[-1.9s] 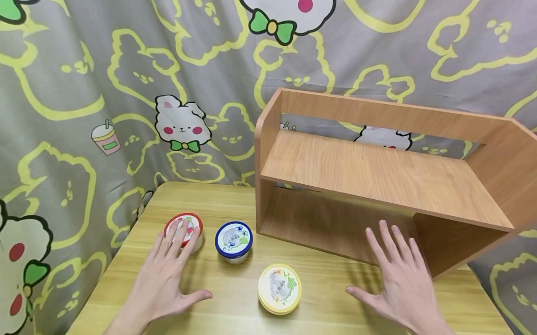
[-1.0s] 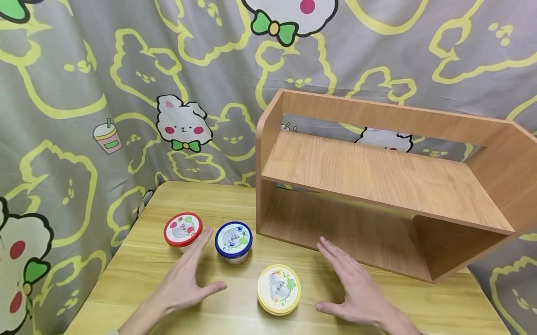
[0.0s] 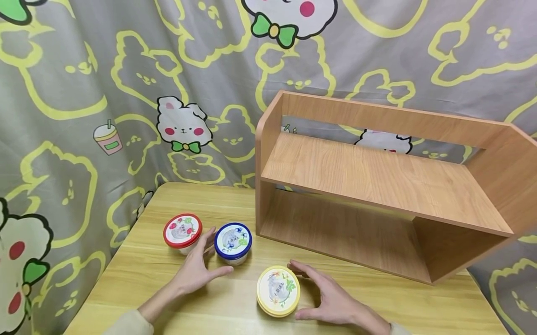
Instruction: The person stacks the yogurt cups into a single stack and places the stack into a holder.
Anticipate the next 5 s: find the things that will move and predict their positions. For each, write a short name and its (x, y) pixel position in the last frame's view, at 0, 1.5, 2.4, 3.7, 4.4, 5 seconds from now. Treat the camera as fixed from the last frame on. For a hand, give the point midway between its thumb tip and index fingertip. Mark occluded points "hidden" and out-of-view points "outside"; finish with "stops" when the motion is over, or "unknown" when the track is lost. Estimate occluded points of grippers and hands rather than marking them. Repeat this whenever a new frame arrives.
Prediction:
yogurt cup with yellow lid: (278, 291) (278, 291) (278, 291) (278, 295) (279, 303) (278, 309)
yogurt cup with blue lid: (233, 243) (233, 244) (235, 245) (257, 261) (271, 272) (277, 276)
left hand: (222, 248) (228, 246) (229, 249) (251, 263) (266, 273) (272, 276)

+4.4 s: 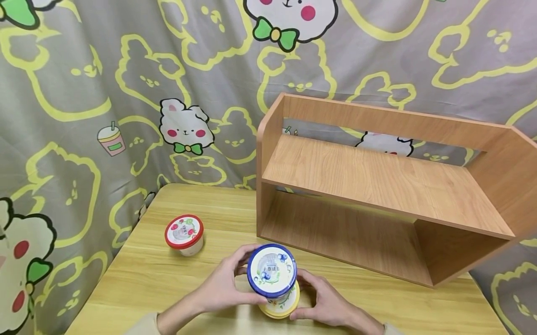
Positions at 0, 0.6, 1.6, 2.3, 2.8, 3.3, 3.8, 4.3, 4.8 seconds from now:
left hand: (266, 274) (272, 277) (263, 273) (220, 248) (182, 231) (161, 224) (159, 229) (170, 235) (175, 236)

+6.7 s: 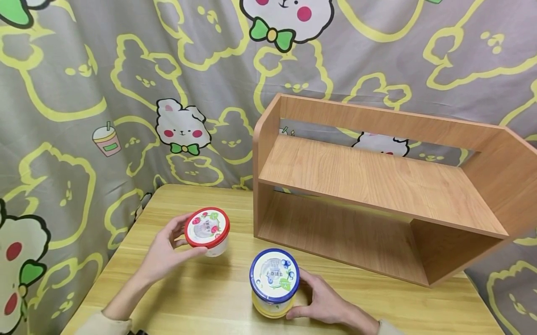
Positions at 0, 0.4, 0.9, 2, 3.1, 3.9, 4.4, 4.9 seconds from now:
yogurt cup with blue lid: (274, 279) (274, 279) (274, 279) (274, 279) (274, 279) (276, 299) (277, 301) (280, 304)
yogurt cup with red lid: (208, 232) (219, 232) (232, 236) (268, 252) (276, 257) stops
left hand: (198, 232) (209, 233) (223, 236) (259, 251) (268, 255) stops

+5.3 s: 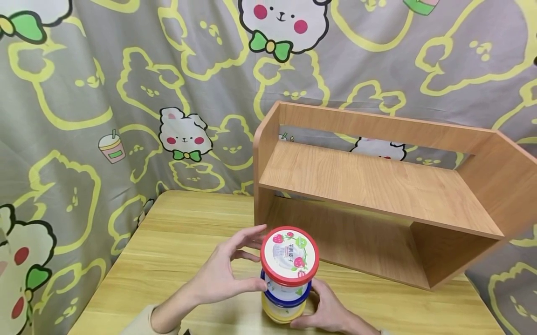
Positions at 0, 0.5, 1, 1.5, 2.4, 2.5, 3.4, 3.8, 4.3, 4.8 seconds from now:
yogurt cup with yellow lid: (284, 315) (286, 313) (285, 313) (285, 311) (289, 305) (291, 302) (300, 273) (307, 253) (315, 228) (314, 202)
yogurt cup with blue lid: (286, 299) (289, 296) (289, 296) (289, 294) (293, 286) (294, 284) (310, 247) (318, 225) (326, 194) (326, 164)
yogurt cup with red lid: (289, 260) (295, 259) (295, 258) (295, 257) (300, 250) (302, 248) (323, 209) (335, 185) (346, 147) (348, 108)
left hand: (267, 255) (248, 223) (245, 199) (254, 199) (258, 200) stops
right hand: (290, 299) (293, 298) (292, 298) (292, 297) (297, 294) (299, 292) (311, 269) (319, 248) (328, 218) (327, 192)

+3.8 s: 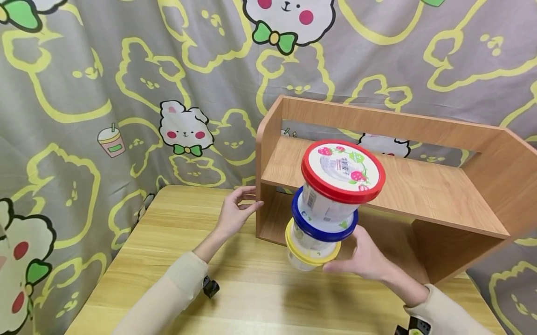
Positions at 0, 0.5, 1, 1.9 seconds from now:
yogurt cup with yellow lid: (310, 251) (318, 226) (319, 200) (316, 168)
yogurt cup with blue lid: (322, 222) (331, 192) (332, 161) (325, 128)
yogurt cup with red lid: (339, 182) (351, 143) (355, 103) (340, 77)
right hand: (322, 246) (332, 216) (331, 190) (326, 152)

